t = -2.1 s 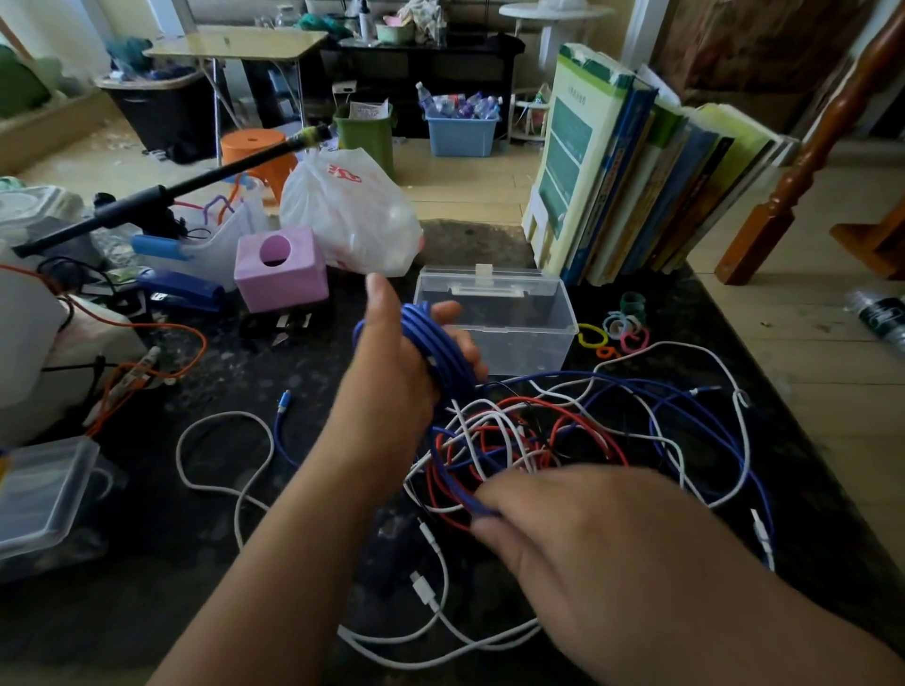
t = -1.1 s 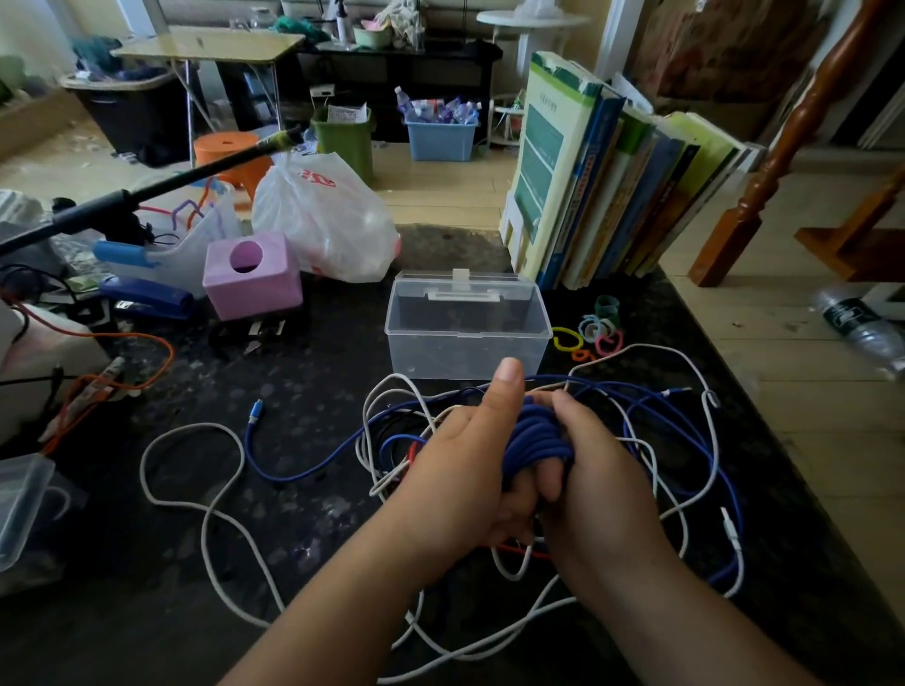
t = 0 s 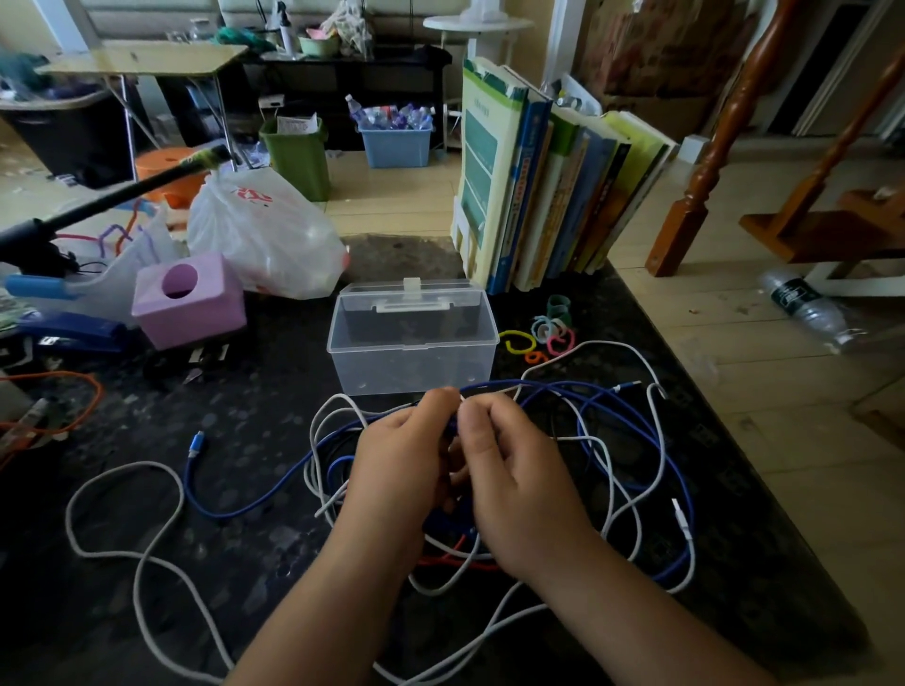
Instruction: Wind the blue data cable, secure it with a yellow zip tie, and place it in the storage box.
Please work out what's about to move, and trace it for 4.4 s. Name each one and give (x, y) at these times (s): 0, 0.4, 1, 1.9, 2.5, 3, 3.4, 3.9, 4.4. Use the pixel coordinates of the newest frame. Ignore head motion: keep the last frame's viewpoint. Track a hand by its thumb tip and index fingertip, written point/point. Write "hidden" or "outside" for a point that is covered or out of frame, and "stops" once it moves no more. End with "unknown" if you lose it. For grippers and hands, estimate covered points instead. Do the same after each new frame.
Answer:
blue data cable: (450, 495) (438, 465) (428, 463) (396, 432) (455, 431) (436, 419) (440, 426) (447, 427) (444, 418)
yellow zip tie: (518, 342) (518, 342) (508, 331) (422, 492) hidden hidden hidden hidden (488, 457)
left hand: (465, 398)/(474, 443) (424, 398)/(394, 442) (418, 397)/(392, 439) (382, 374)/(377, 426) (449, 374)/(439, 436) (504, 435)/(479, 430) (482, 441)/(465, 446) (484, 438)/(468, 449) (470, 416)/(461, 438)
right hand: (468, 404)/(441, 423) (529, 340)/(516, 341) (514, 346)/(506, 361) (388, 489)/(388, 486) (432, 441)/(424, 419) (442, 446)/(478, 450) (442, 451)/(486, 466) (452, 452)/(499, 470) (447, 438)/(464, 430)

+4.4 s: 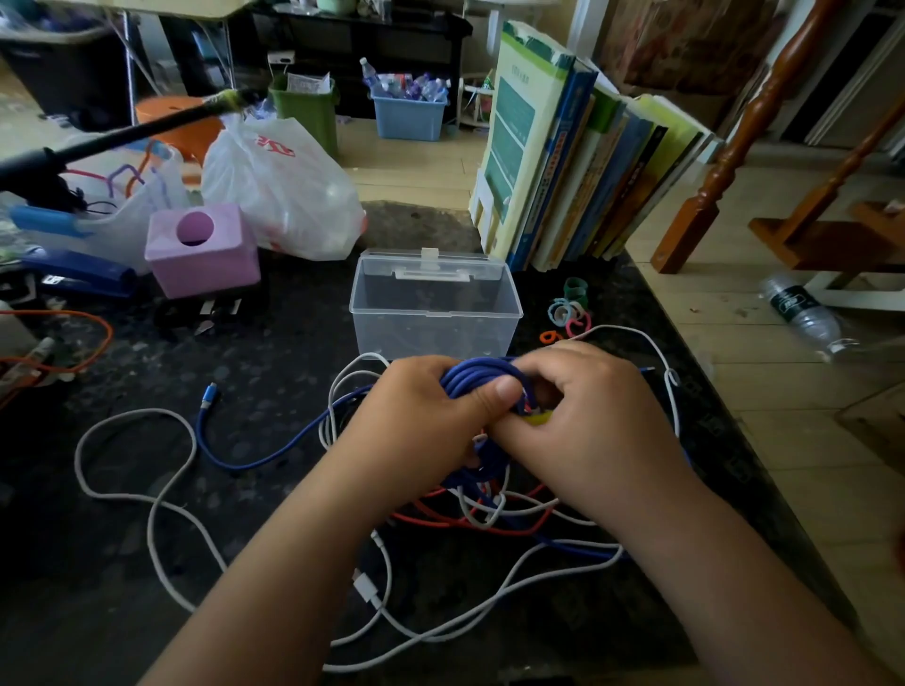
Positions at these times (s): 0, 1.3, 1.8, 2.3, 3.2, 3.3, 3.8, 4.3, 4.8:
blue data cable: (484, 379) (494, 424) (482, 394) (480, 384) (476, 361) (475, 359) (507, 381) (503, 387) (494, 386)
yellow zip tie: (537, 417) (513, 377) (507, 349) (511, 370) (524, 378) (528, 379) (559, 399) hidden hidden
left hand: (511, 379)/(498, 402) (483, 338)/(471, 399) (466, 325)/(466, 381) (489, 334)/(502, 368) (499, 343)/(504, 376) (502, 345)/(508, 373) (555, 386)/(549, 377) (551, 394)/(530, 369) (534, 392)/(516, 375)
right hand: (490, 398)/(500, 393) (523, 356)/(517, 358) (533, 351)/(532, 336) (524, 350)/(506, 336) (492, 437)/(492, 359) (477, 423)/(496, 357) (493, 398)/(516, 346) (496, 409)/(503, 362) (495, 409)/(518, 382)

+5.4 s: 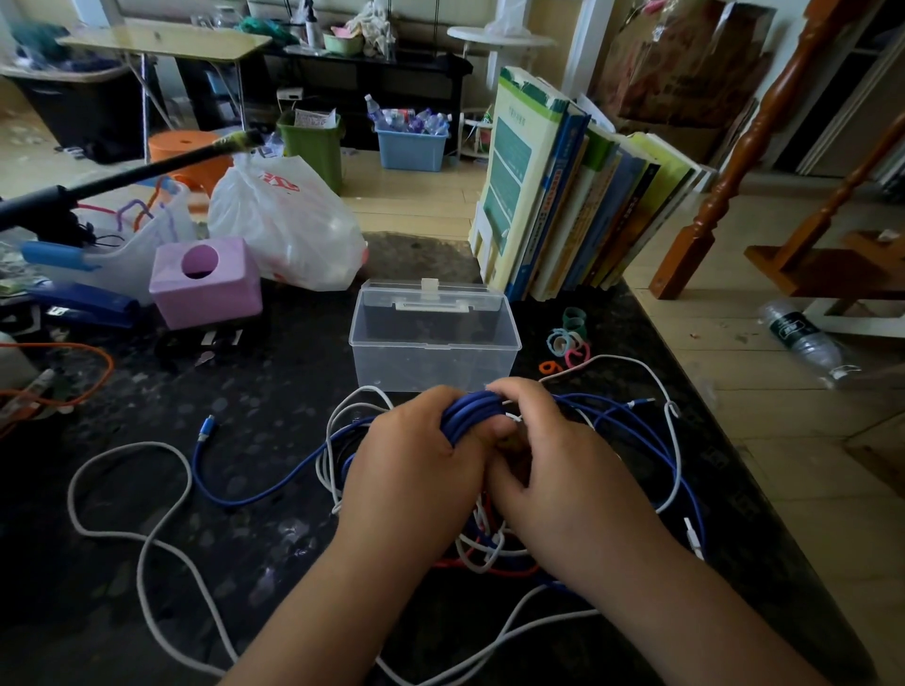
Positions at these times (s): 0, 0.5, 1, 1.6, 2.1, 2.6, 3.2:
blue data cable: (471, 414) (456, 404) (447, 404) (473, 467) (471, 471) (444, 445) (417, 320)
yellow zip tie: hidden (492, 429) (477, 435) (484, 426) (482, 422) (461, 402) (441, 289)
white data cable: (348, 424) (348, 424) (348, 424) (348, 424) (348, 424) (348, 424) (390, 446)
left hand: (505, 418)/(492, 420) (493, 406)/(476, 408) (478, 406)/(465, 409) (467, 388)/(450, 449) (456, 386)/(445, 443) (432, 374)/(438, 438) (368, 386)/(382, 399)
right hand: (479, 445)/(476, 385) (482, 436)/(512, 411) (481, 446)/(524, 441) (494, 411)/(495, 409) (509, 409)/(475, 419) (477, 409)/(447, 396) (426, 301)/(447, 303)

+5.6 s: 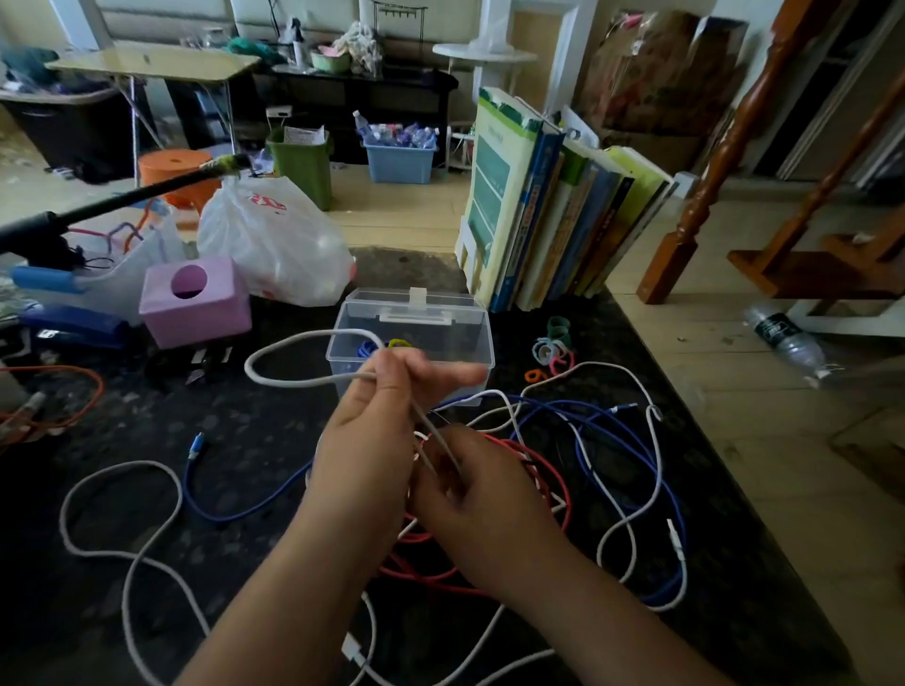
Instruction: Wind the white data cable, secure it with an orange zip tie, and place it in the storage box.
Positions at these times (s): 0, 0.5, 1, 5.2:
white data cable: (346, 371) (355, 460) (468, 433) (273, 388)
right hand: (406, 466)/(420, 479) (305, 560)/(306, 498) (441, 425)/(458, 430) (434, 441)/(434, 422)

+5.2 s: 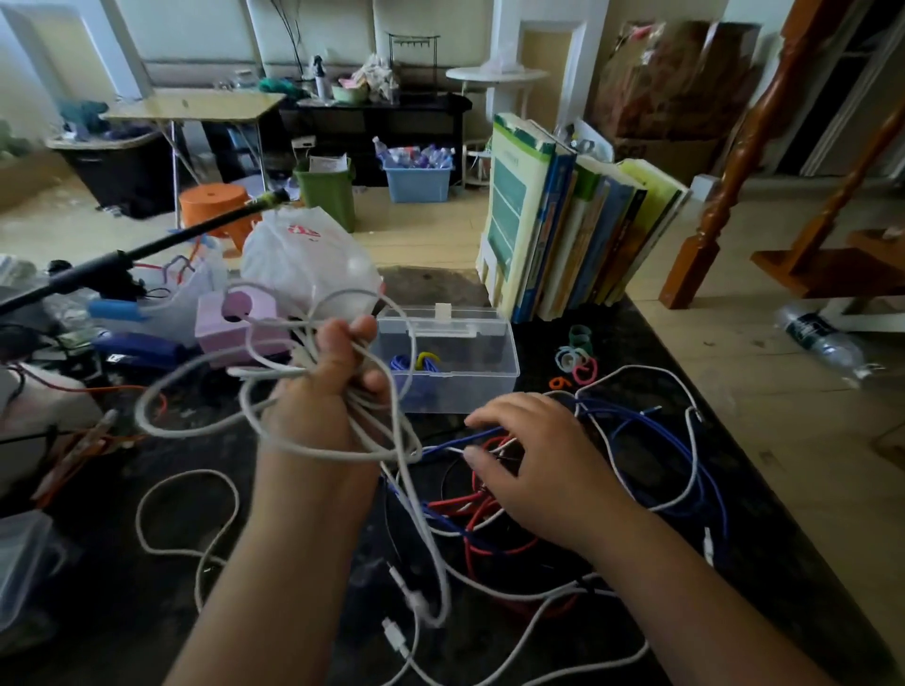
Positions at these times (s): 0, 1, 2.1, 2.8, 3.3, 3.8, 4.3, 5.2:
white data cable: (332, 396) (465, 414) (427, 475) (494, 447) (379, 367) (396, 508) (478, 413) (487, 467)
left hand: (346, 324)/(371, 328) (406, 513)/(433, 357) (424, 369)/(435, 334) (470, 368)/(505, 487) (275, 303)/(440, 320) (312, 309)/(386, 329) (373, 337)/(505, 443) (464, 397)/(479, 486)
right hand: (467, 444)/(466, 427) (546, 363)/(536, 387) (416, 536)/(420, 553) (517, 410)/(528, 406) (405, 550)/(401, 593) (420, 600)/(398, 600) (543, 390)/(534, 420) (498, 490)/(483, 493)

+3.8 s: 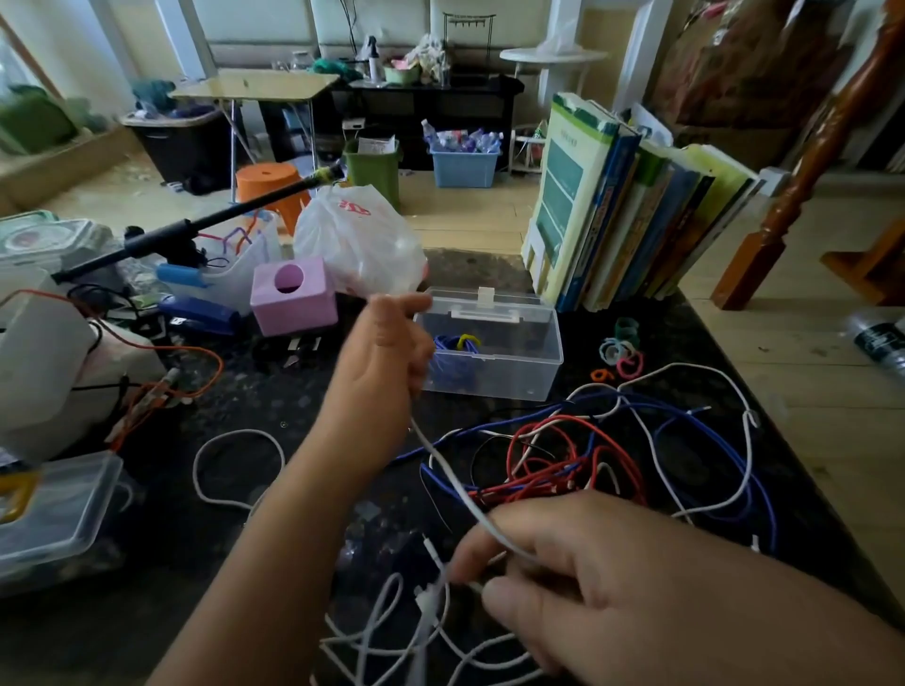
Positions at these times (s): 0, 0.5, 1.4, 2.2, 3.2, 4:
white data cable: (445, 474) (532, 388) (538, 443) (501, 357) (501, 442) (457, 441)
left hand: (376, 274)/(439, 303) (435, 304)/(561, 419) (519, 372)/(523, 464) (452, 296)/(470, 351) (439, 310)/(493, 470) (438, 312)/(498, 372)
right hand: (469, 562)/(446, 560) (601, 370)/(587, 401) (551, 464)/(533, 467) (525, 410)/(555, 451) (588, 397)/(576, 409) (474, 512)/(470, 521)

